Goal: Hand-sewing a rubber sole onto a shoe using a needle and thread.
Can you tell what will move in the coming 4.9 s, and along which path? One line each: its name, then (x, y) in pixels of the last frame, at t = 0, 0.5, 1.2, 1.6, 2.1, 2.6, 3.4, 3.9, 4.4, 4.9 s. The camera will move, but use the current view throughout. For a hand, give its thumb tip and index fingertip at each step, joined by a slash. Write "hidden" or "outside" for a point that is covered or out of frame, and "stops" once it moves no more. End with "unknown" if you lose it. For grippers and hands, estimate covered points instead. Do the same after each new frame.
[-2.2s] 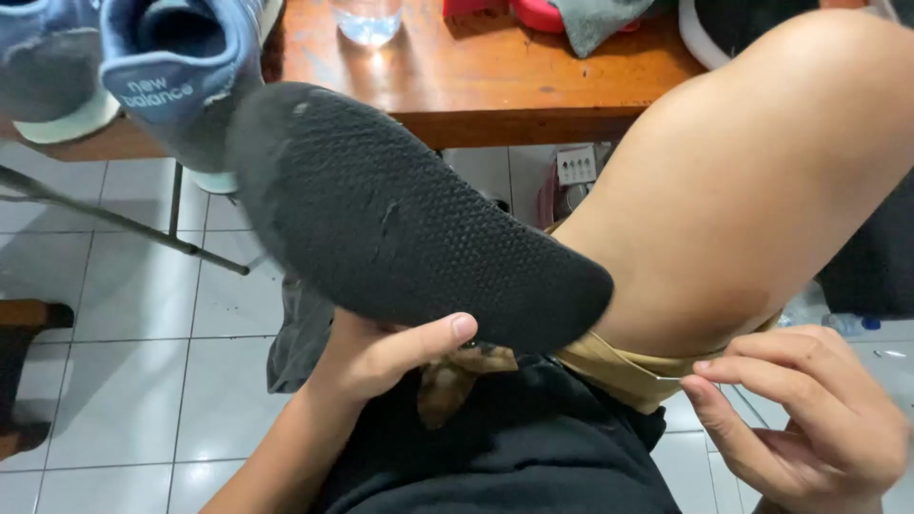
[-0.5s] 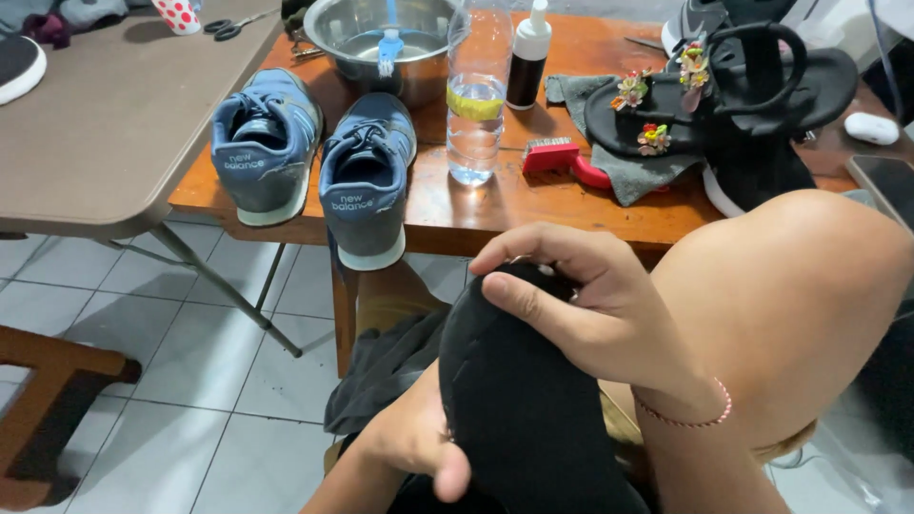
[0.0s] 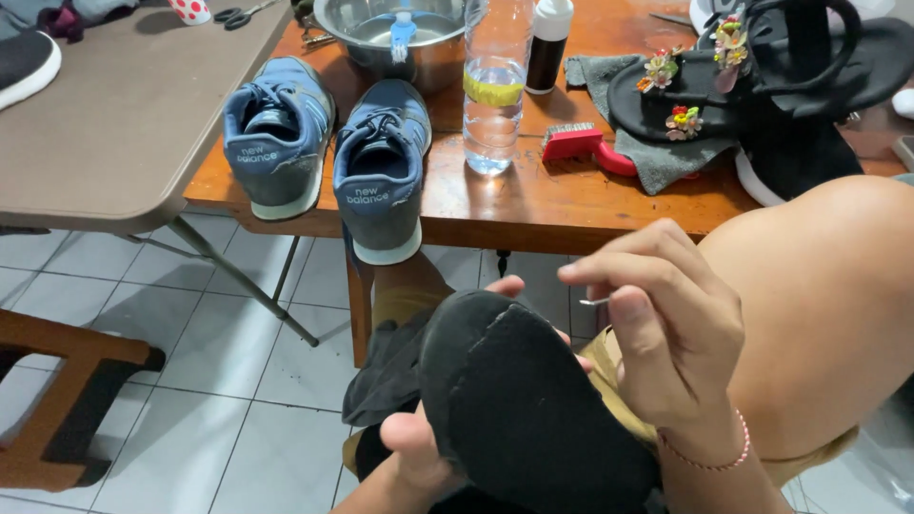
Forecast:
black rubber-soled sandal: hidden hidden (549, 422) (552, 421) (548, 431) (592, 441) (599, 470) (597, 473) (589, 470) (589, 469)
thin metal hooked pick: (643, 297) (639, 405) (636, 382) (633, 370) (645, 408) (727, 443) (722, 436) (715, 438) (711, 434) (709, 432)
right hand: (621, 286)/(570, 270) (612, 422)/(611, 414) (599, 403)/(587, 395) (595, 377)/(584, 382) (584, 454)/(581, 430) (635, 459)/(655, 445) (625, 448)/(644, 443) (613, 446)/(630, 446) (613, 442)/(629, 443) (609, 438)/(627, 440)

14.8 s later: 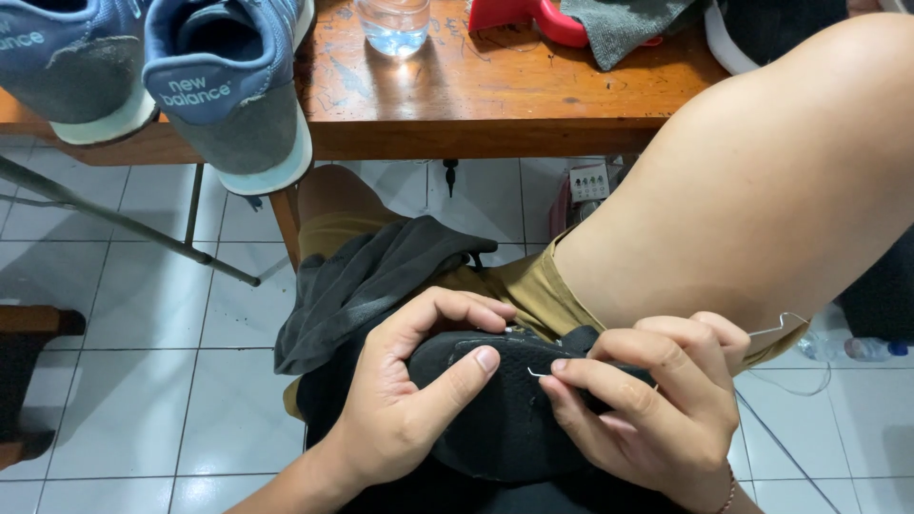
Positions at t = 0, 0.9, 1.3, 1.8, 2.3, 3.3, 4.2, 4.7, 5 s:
thin metal hooked pick: (665, 350) (660, 350) (660, 352) (682, 358) (656, 353) (647, 350) (647, 350) (645, 346) (642, 344)
right hand: (547, 368)/(566, 369) (541, 378)/(563, 373) (540, 375)/(562, 374) (556, 375)/(573, 380) (570, 362)/(562, 364) (570, 361)/(541, 362) (580, 356)/(551, 363) stops

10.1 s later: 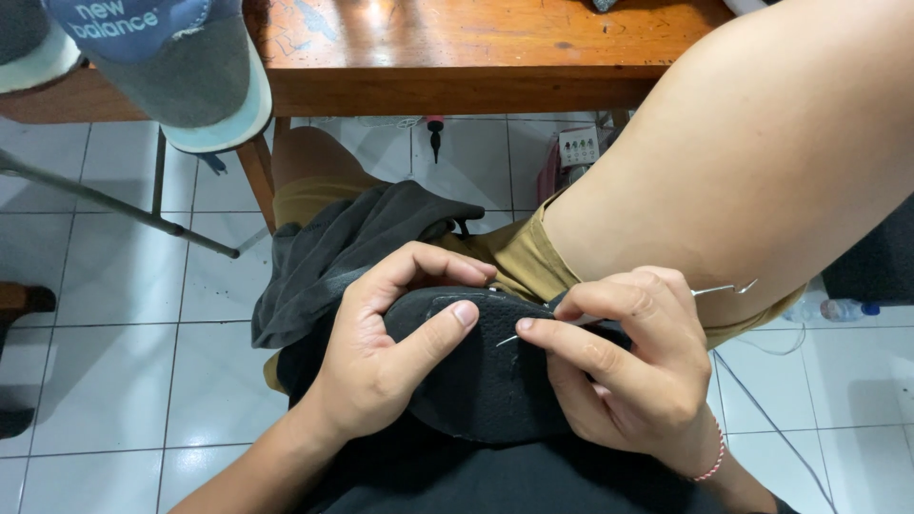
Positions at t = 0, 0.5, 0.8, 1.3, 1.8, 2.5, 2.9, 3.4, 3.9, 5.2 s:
thin metal hooked pick: (626, 310) (625, 310) (625, 309) (625, 309) (624, 309) (625, 308) (624, 309) (625, 309) (626, 310) (642, 318)
left hand: (471, 306)/(478, 282) (471, 307)/(478, 283) (471, 307)/(478, 283) (472, 306)/(480, 281) (471, 307)/(479, 280) (471, 305)/(478, 281) (471, 305)/(478, 281) (453, 288)/(480, 281) (451, 288)/(479, 285) (480, 312)/(475, 285)
right hand: (558, 318)/(527, 327) (556, 317)/(525, 326) (557, 317)/(527, 327) (557, 315)/(527, 324) (557, 314)/(526, 324) (557, 313)/(526, 326) (557, 315)/(526, 324) (555, 315)/(526, 324) (557, 317)/(528, 326) (572, 333)/(539, 339)

